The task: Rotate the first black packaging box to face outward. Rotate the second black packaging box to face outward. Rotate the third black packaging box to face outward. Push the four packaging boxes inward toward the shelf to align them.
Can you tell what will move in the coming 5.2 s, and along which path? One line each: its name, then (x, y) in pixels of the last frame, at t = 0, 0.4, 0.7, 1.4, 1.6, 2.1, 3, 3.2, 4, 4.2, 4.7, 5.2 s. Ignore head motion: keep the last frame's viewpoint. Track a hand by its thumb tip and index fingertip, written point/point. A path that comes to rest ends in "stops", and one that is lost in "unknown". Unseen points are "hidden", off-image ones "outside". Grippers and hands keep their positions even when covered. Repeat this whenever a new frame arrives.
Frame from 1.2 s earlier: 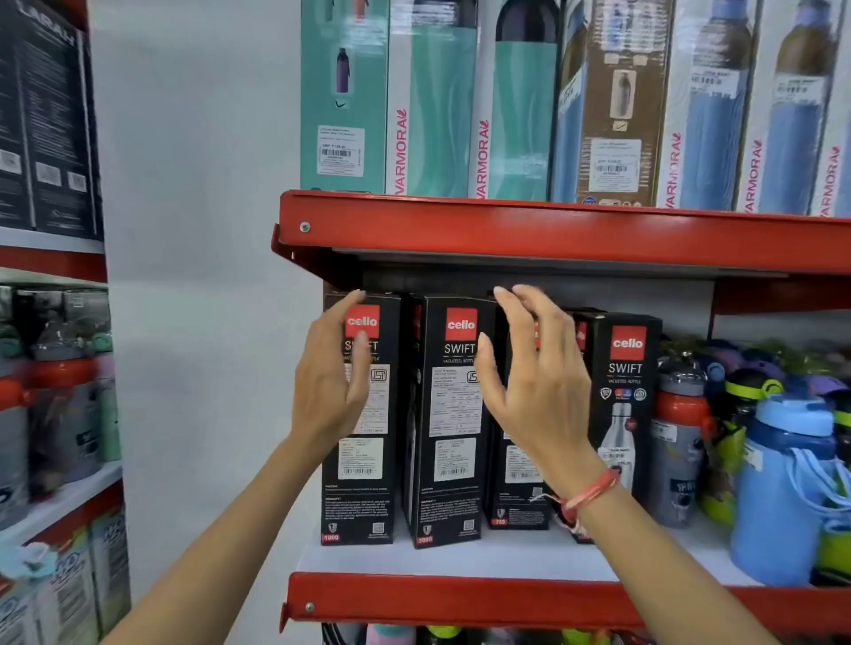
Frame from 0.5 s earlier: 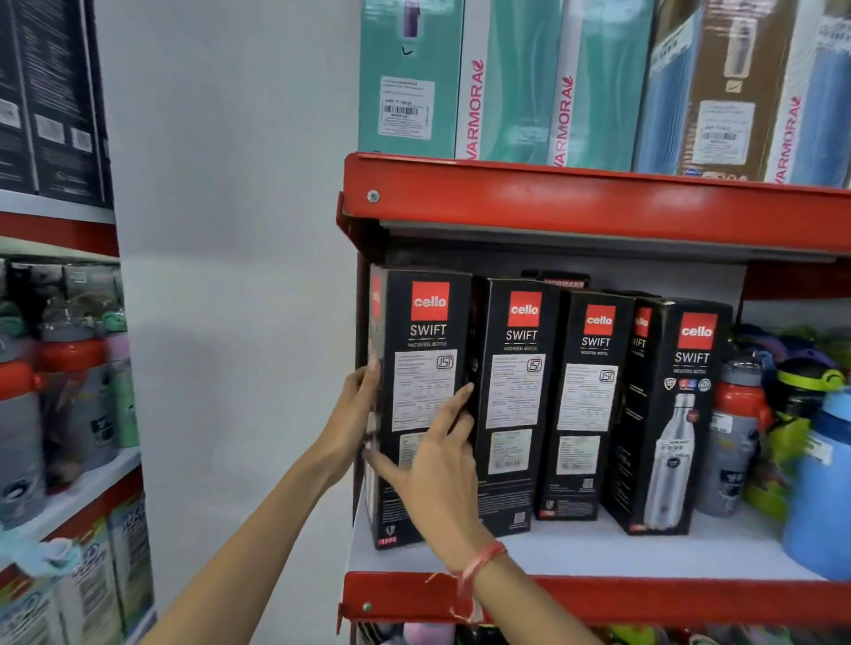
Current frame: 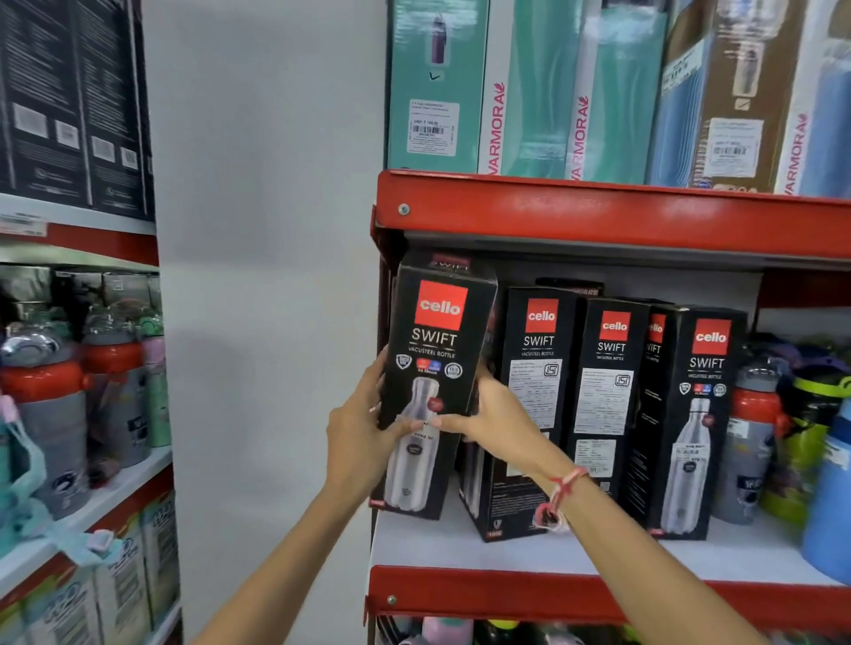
black Cello Swift bottle box: (431, 390) (435, 413) (437, 414) (424, 410) (424, 410) (424, 410) (424, 410) (424, 410) (424, 410) (424, 410) (424, 410) (437, 416)
smaller black Cello Swift bottle box: (602, 410) (602, 410) (602, 410) (602, 410) (602, 410) (602, 410) (631, 417) (645, 410) (607, 412) stops
left hand: (420, 422)/(388, 350) (432, 428)/(392, 359) (432, 427)/(390, 371) (555, 461)/(483, 366) (550, 460)/(490, 367) (528, 453)/(480, 379) (616, 452)/(566, 386) (670, 459)/(600, 373) (612, 443)/(562, 377) (595, 440)/(558, 375) (497, 413)/(500, 397) (384, 474)/(392, 436)
right hand: (431, 423)/(449, 362) (446, 414)/(471, 358) (495, 403)/(555, 368) (561, 420)/(589, 331) (567, 426)/(569, 339) (543, 425)/(556, 348) (613, 426)/(700, 355) (667, 426)/(713, 336) (623, 414)/(644, 345) (620, 409)/(643, 348) (576, 395)/(569, 364) (458, 478)/(479, 439)

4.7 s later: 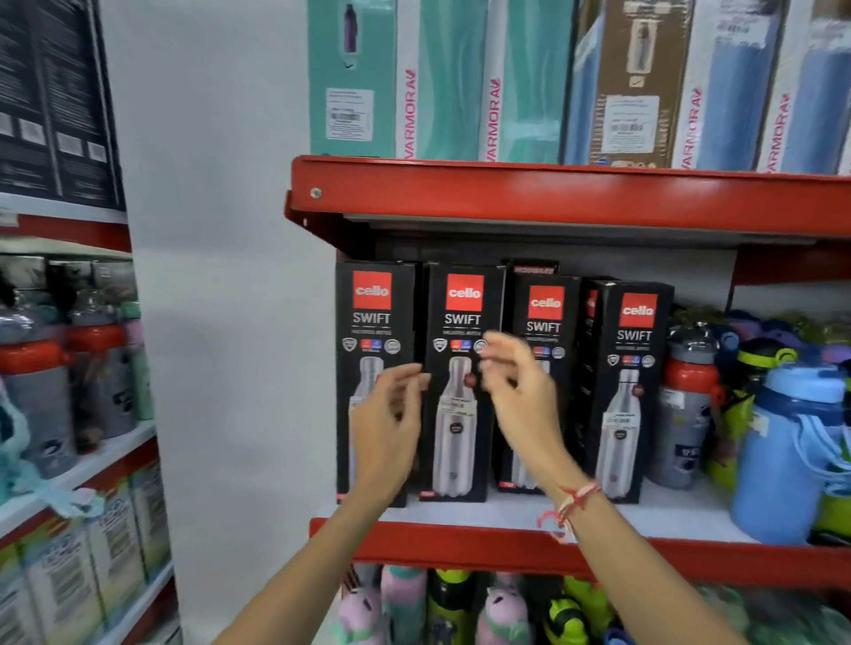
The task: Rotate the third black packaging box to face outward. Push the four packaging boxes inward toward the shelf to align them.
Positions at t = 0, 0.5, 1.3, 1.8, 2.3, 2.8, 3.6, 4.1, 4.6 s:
smaller black Cello Swift bottle box: (539, 384) (539, 384) (539, 384) (539, 384) (539, 384) (539, 384) (550, 389) (559, 404) (568, 405)
left hand: (415, 381)/(421, 367) (306, 434)/(330, 404) (370, 479)/(391, 449) (426, 455)/(423, 446) (384, 482)/(412, 476) (407, 462)/(436, 446) (526, 439)/(504, 445) (494, 480)/(505, 489) (643, 452)/(631, 445)
right hand: (489, 364)/(485, 336) (379, 439)/(409, 407) (458, 450)/(470, 426) (496, 441)/(495, 440) (527, 466)/(508, 475) (553, 455)/(526, 457) (585, 433)/(569, 440) (621, 472)/(581, 475) (685, 443)/(661, 433)

